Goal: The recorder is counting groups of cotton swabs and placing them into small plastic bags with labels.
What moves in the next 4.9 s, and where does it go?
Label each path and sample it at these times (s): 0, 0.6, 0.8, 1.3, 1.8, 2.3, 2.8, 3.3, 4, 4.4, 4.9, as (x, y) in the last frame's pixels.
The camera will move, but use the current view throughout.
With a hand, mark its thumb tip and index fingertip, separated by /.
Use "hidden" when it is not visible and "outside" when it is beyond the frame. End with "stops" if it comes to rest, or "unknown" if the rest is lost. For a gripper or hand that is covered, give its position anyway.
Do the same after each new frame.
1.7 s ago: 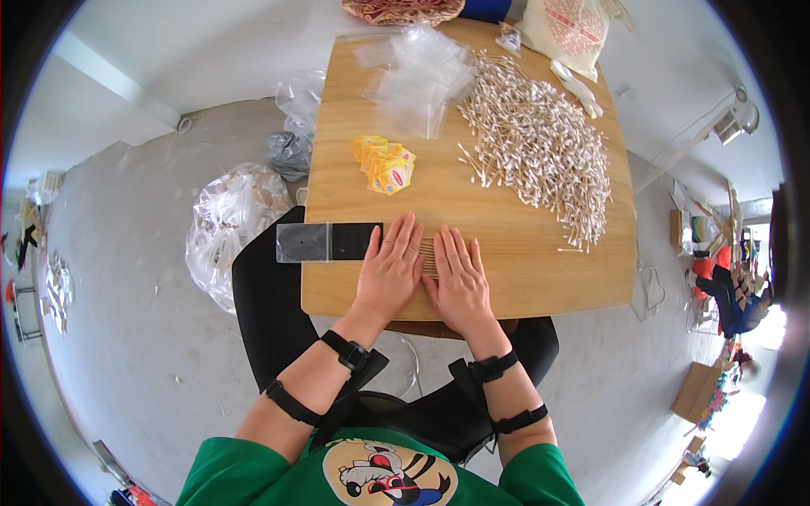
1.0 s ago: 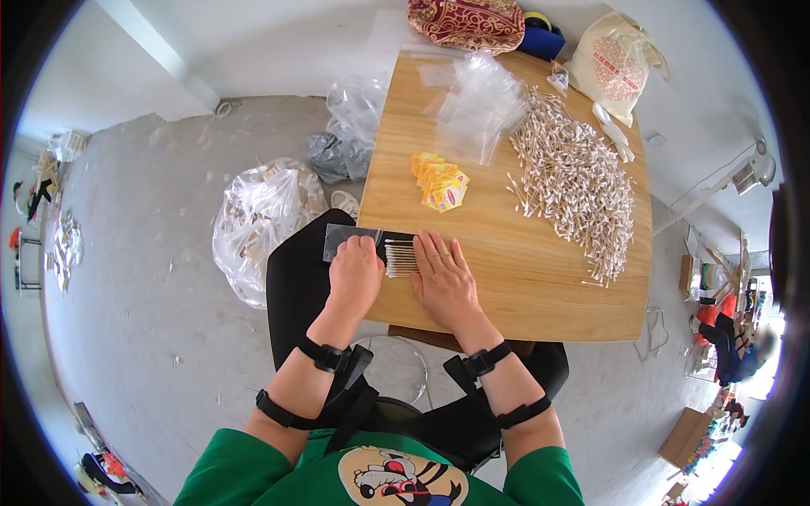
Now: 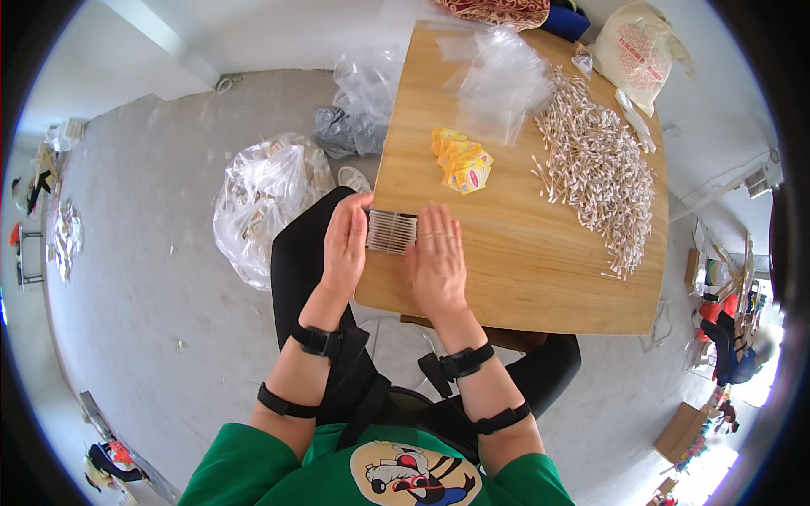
yellow paper label: (473, 178) (473, 178) (473, 178) (480, 179) (492, 190) (402, 232) (396, 222) (379, 227) stops
large pile of cotton swabs: (596, 164) (596, 164) (596, 164) (596, 164) (596, 164) (596, 164) (596, 164) (595, 165) (587, 160) (577, 162) (577, 162)
left hand: (367, 210)/(373, 201) (336, 201)/(371, 177) (347, 211)/(369, 179) (362, 197)/(387, 177) (361, 190)/(389, 175) (361, 190)/(388, 173) (333, 189)/(371, 176) (410, 234)/(421, 222) (462, 258)/(465, 241) (461, 241)/(467, 219) (462, 251)/(465, 249)
right hand: (405, 246)/(419, 208) (397, 221)/(410, 189) (436, 206)/(454, 188) (475, 178)/(490, 187) (493, 184)/(493, 195) (408, 227)/(423, 224) (391, 226)/(407, 224) (619, 257)/(634, 250) (556, 230)/(580, 225) (525, 256)/(544, 236) (519, 266)/(520, 256)

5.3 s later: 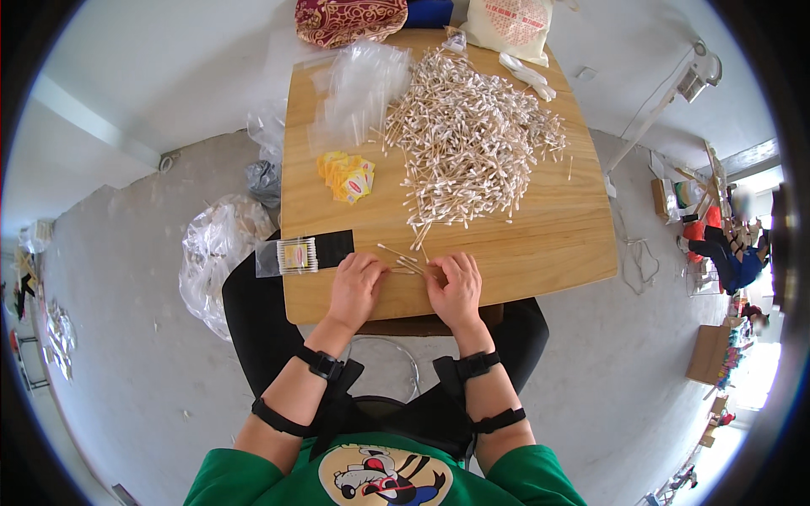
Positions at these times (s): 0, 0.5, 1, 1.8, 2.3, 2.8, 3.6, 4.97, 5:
left hand: (382, 273)/(382, 269) (394, 268)/(401, 254) (391, 266)/(395, 251) (411, 242)/(411, 232) (422, 252)/(417, 241) (390, 251)/(387, 250) (406, 247)/(401, 246) (364, 247)/(373, 229) (370, 250)/(374, 230)
right hand: (431, 274)/(435, 264) (424, 274)/(426, 270) (428, 259)/(429, 254) (452, 255)/(459, 257) (435, 260)/(441, 261) (453, 259)/(462, 258) (464, 293)/(467, 291) (419, 243)/(410, 231) (421, 244)/(414, 232)

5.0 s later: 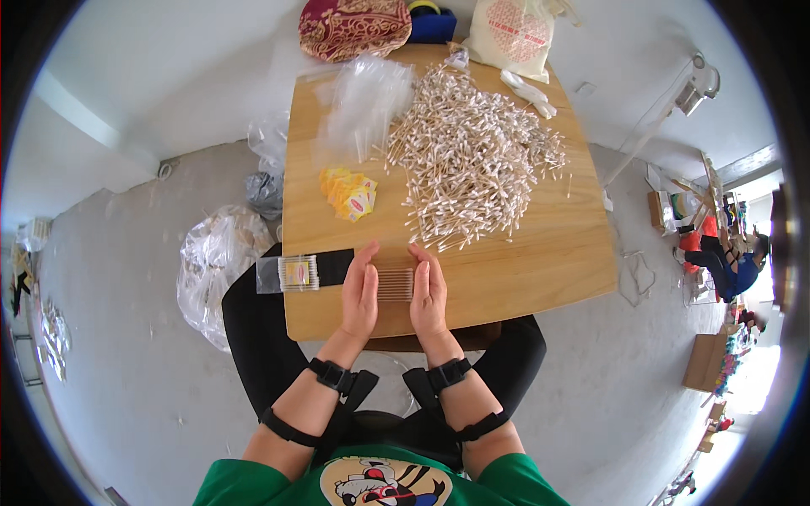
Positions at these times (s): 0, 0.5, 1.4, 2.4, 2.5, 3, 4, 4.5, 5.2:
left hand: (369, 268)/(373, 247) (384, 279)/(380, 255) (372, 270)/(367, 246) (401, 284)/(396, 250) (402, 283)/(396, 251) (394, 282)/(394, 263) (387, 277)/(380, 245) (391, 283)/(387, 251) unknown
right hand: (420, 262)/(413, 249) (463, 249)/(463, 239) (410, 259)/(410, 256) (415, 266)/(414, 265) (420, 264)/(418, 262) (485, 336)/(484, 336) (443, 268)/(430, 266) (421, 294)/(418, 299) (422, 289)/(418, 292)

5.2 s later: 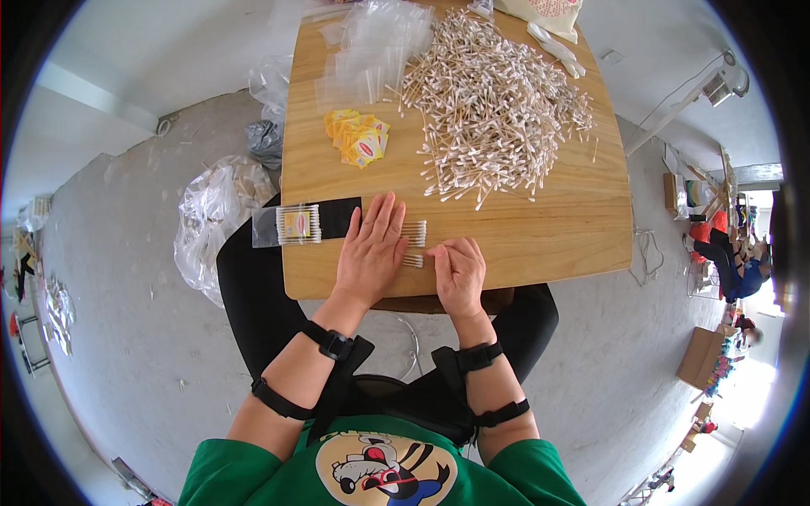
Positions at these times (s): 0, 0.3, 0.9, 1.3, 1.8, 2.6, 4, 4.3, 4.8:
small clear plastic bag: (278, 225) (278, 225) (278, 225) (278, 225) (278, 225) (278, 225) hidden (301, 226) (301, 223)
row of cotton swabs: hidden hidden hidden (408, 245) (409, 244) (412, 244) (340, 223) (341, 222) (334, 221)
right hand: (436, 247)/(431, 250) (437, 242)/(431, 246) (438, 237)/(431, 238) (442, 230)/(444, 238) (499, 236)/(505, 239) (413, 260)/(423, 217) unknown

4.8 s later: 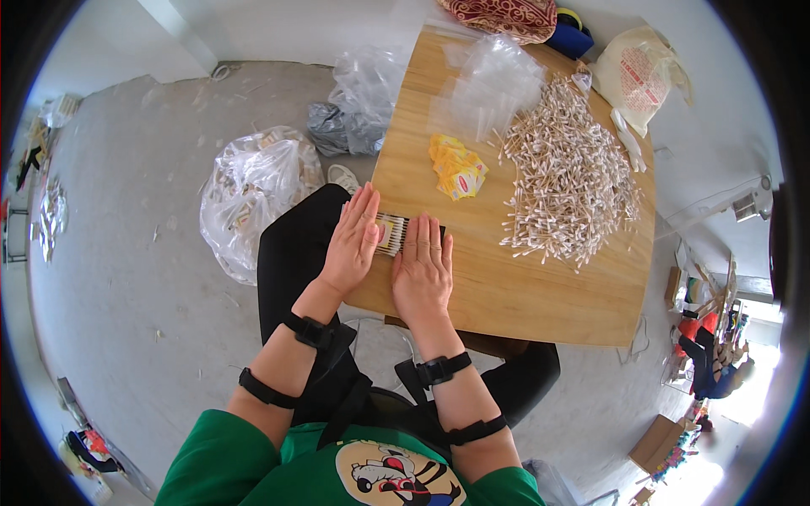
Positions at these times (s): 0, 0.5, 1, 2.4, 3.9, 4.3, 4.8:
small clear plastic bag: (377, 231) (379, 231) (377, 232) (366, 232) (352, 224) stops
row of cotton swabs: (397, 235) (404, 235) (395, 236) (381, 235) (376, 229) stops
row of cotton swabs: hidden hidden hidden hidden (495, 256) (487, 261) (470, 271)
left hand: (378, 226)/(376, 192) (377, 227)/(379, 193) (375, 227)/(377, 192) (307, 201)/(349, 178) (468, 256)/(475, 250) (462, 256)/(464, 253) (457, 259)/(458, 256)
right hand: (399, 254)/(416, 218) (411, 252)/(425, 216) (401, 254)/(414, 218) (414, 224)/(418, 198) (510, 278)/(522, 256) (509, 277)/(511, 261) (488, 284)/(491, 281)

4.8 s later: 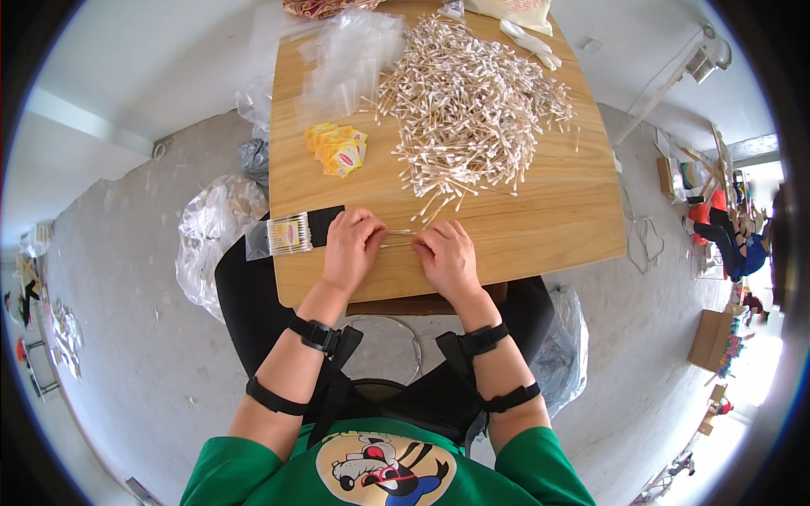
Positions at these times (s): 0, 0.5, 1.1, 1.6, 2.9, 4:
right hand: (422, 243)/(422, 240) (449, 221)/(447, 213) (420, 229)/(421, 226) (443, 215)/(439, 203) (446, 212)/(456, 211) (460, 213)/(469, 206)

